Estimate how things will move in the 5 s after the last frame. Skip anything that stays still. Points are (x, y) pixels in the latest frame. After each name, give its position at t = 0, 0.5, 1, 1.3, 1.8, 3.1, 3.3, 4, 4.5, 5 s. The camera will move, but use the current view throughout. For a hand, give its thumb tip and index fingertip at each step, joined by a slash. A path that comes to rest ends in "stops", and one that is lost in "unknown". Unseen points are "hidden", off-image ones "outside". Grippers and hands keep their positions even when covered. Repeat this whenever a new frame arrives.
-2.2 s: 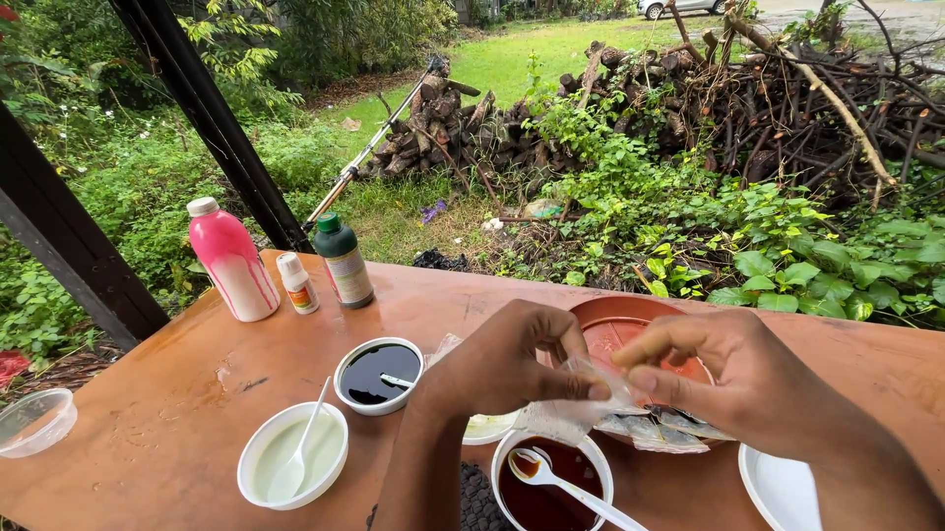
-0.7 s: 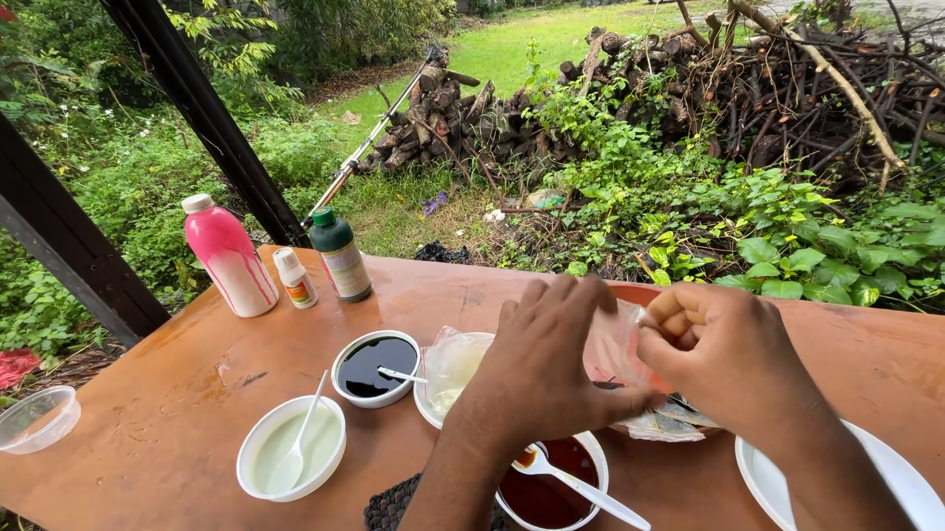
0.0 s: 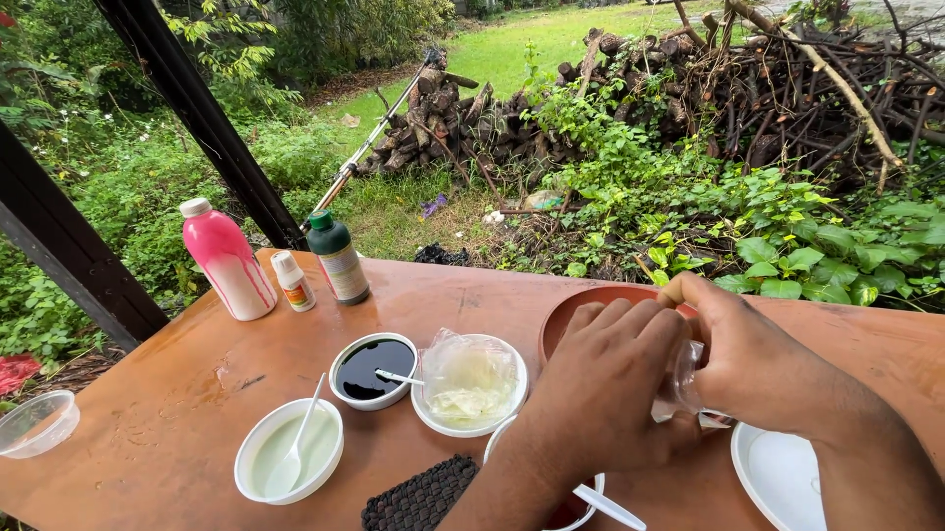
small clear plastic bag: (679, 383) (697, 396) (691, 397) (678, 378) (583, 370) (450, 492) (446, 485) (468, 463) stops
white plastic spoon: (582, 491) (582, 491) (582, 491) (582, 491) (582, 491) (571, 460) (577, 454) (576, 452) (584, 484) (593, 479)
left hand: (686, 413)/(681, 339) (709, 433)/(682, 370) (716, 443)/(689, 350) (711, 421)/(676, 345) (643, 405)/(589, 357) (486, 514)/(464, 424) (477, 502)/(462, 431) (496, 483)/(469, 447) (500, 497)/(475, 451) (503, 498)/(479, 452)
right hand: (675, 386)/(657, 336) (689, 361)/(661, 323) (675, 370)/(653, 322) (660, 410)/(648, 321) (692, 361)/(687, 321) (617, 450)/(607, 438) (627, 451)/(614, 442) (629, 454)/(612, 444) (639, 459)/(618, 467) (654, 455)/(633, 460)

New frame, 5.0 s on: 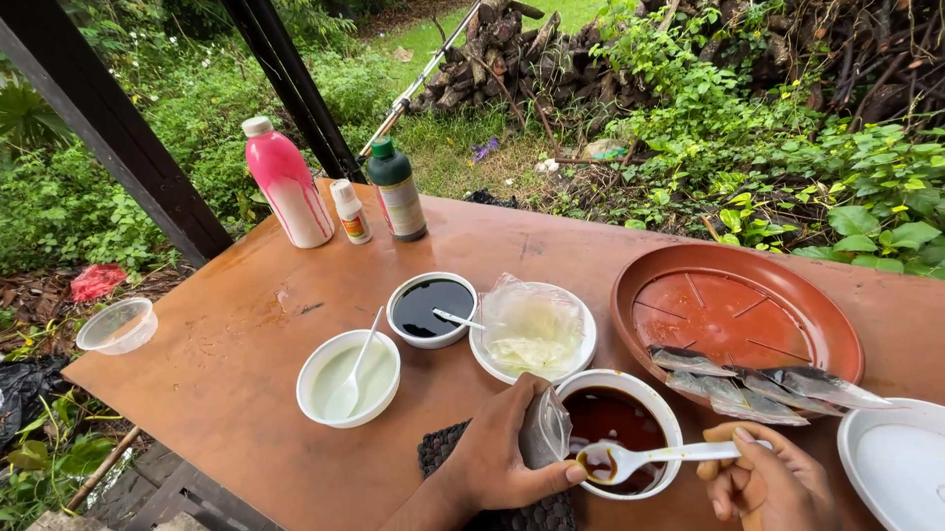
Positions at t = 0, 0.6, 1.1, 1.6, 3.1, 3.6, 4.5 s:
small clear plastic bag: (546, 428) (547, 435) (552, 445) (559, 459) (547, 431) (548, 430) (553, 439)
white plastic spoon: (672, 454) (675, 437) (677, 434) (666, 453) (675, 425) (658, 439) (665, 451)
left hand: (585, 467)/(552, 412) (586, 470)/(561, 419) (593, 486)/(562, 427) (597, 508)/(566, 430) (582, 463)/(556, 405) (583, 465)/(559, 408) (588, 472)/(572, 418)
right hand: (740, 436)/(711, 437) (754, 429)/(723, 427) (769, 425)/(732, 421) (744, 438)/(708, 433) (743, 439)/(720, 422) (731, 439)/(701, 434) (762, 428)/(723, 440)

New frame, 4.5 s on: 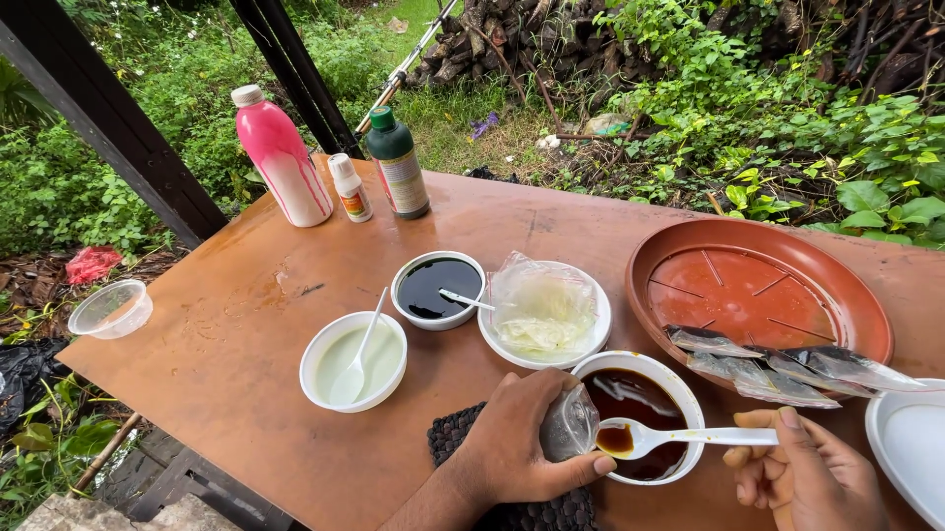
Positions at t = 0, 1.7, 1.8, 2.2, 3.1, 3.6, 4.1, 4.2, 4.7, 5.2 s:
small clear plastic bag: (570, 423) (600, 461) (593, 453) (566, 418) (562, 411) (563, 412) (562, 413) (562, 413) (561, 416) (566, 420)
white plastic spoon: (687, 435) (638, 493) (677, 485) (737, 408) (704, 403) (694, 415) (690, 430) (690, 433) (696, 437) (709, 411)
left hand: (609, 458)/(588, 402) (636, 518)/(610, 424) (633, 510)/(604, 417) (604, 451)/(573, 393) (597, 441)/(573, 387) (599, 443)/(575, 390) (597, 443)/(576, 388) (599, 443)/(575, 390) (604, 452)/(583, 383) (609, 457)/(569, 400)
right hand: (783, 409)/(741, 421) (673, 488)/(686, 527) (719, 494)/(701, 488) (828, 407)/(791, 398) (770, 415)/(744, 401) (766, 418)/(735, 407) (766, 423)/(732, 415) (766, 423)/(732, 418) (775, 422)/(740, 421) (798, 408)/(761, 401)

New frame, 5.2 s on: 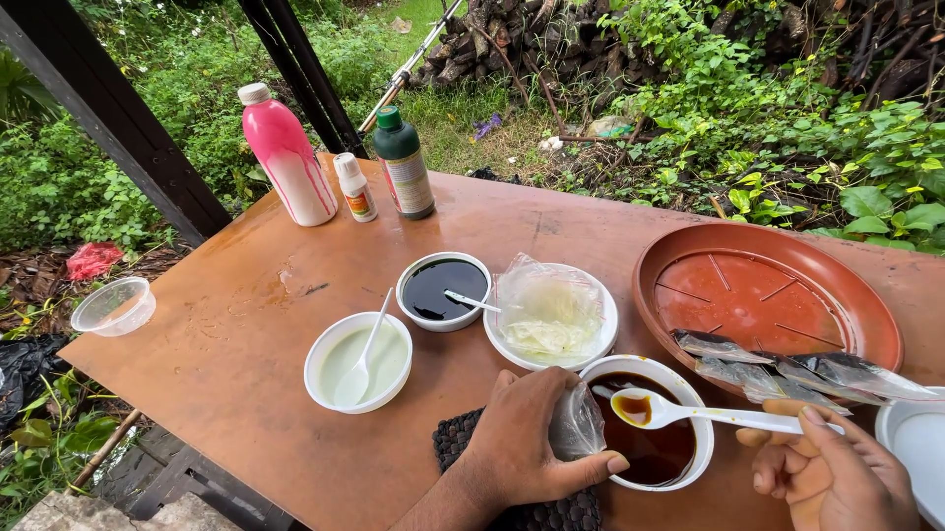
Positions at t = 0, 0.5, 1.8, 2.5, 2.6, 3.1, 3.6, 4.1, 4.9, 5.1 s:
white plastic spoon: (718, 416) (704, 424) (702, 413) (684, 418) (684, 426) (694, 449) (695, 434) (697, 427) (717, 414) (718, 422)
right hand: (808, 414)/(770, 406) (786, 435)/(752, 418) (781, 425)/(746, 410) (764, 427)/(724, 410) (760, 428)/(720, 416) (770, 434)/(731, 434) (783, 425)/(745, 424) (790, 427)/(747, 418) (815, 417)/(769, 406) (816, 426)/(772, 417)

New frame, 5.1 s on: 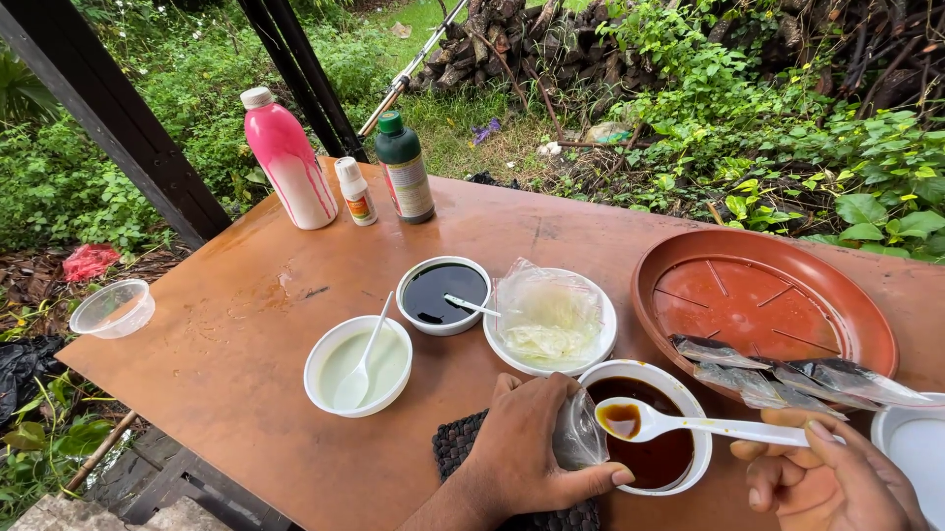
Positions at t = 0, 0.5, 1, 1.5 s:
white plastic spoon: (715, 426) (648, 481) (706, 426) (697, 414)
left hand: (626, 472)/(584, 409) (635, 490)/(594, 409) (622, 462)/(580, 401) (619, 456)/(585, 395)
right hand: (811, 430)/(768, 421) outside/(695, 493) (793, 428)/(759, 421) (780, 433)/(741, 413)

